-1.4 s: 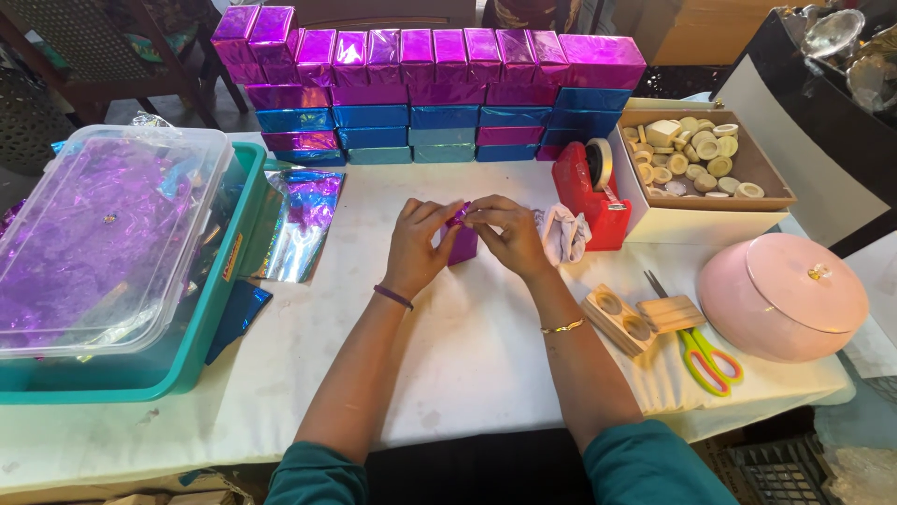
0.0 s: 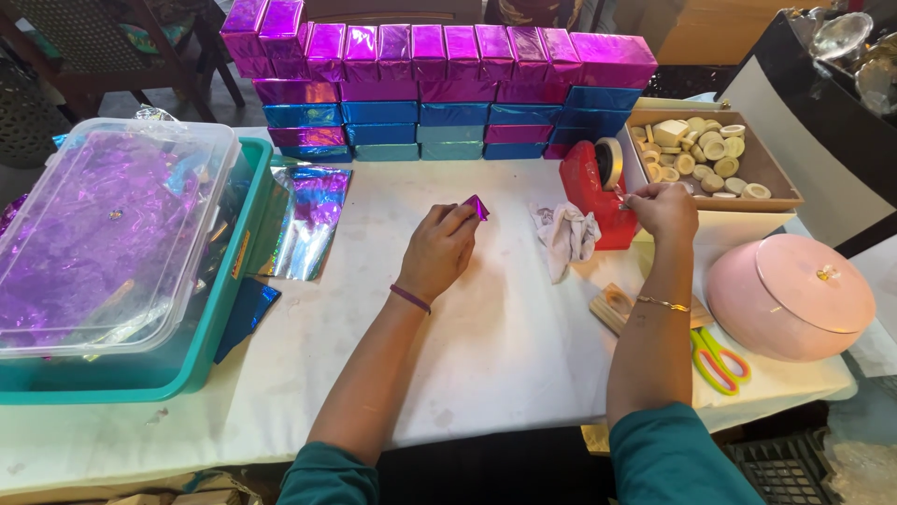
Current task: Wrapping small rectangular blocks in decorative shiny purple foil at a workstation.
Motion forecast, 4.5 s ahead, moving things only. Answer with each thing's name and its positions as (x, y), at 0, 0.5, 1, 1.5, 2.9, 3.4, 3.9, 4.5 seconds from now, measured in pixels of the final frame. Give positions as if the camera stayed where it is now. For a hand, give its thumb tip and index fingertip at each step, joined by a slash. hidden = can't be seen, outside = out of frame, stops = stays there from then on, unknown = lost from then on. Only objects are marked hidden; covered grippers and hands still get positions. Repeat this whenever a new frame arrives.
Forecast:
small block wrapped in purple foil: (472, 216) (474, 215) (475, 216) (476, 211) (480, 219) (485, 230) (487, 215) (449, 234)
piece of clear tape: (621, 198) (624, 189) (628, 201) (635, 211) (506, 205) (486, 207) hidden hidden
left hand: (470, 235)/(477, 219) (471, 233)/(479, 216) (473, 235)/(481, 218) (474, 228)/(479, 214) (480, 220)/(480, 205) (476, 217)/(475, 201) (461, 212)/(451, 181) (439, 213)/(425, 189)
right hand: (629, 197)/(636, 199) (630, 194)/(631, 198) (632, 198)/(639, 196) (631, 217)/(648, 211) (494, 207)/(521, 203) (495, 211)/(520, 225) (483, 240)/(487, 208) (493, 226)/(498, 190)

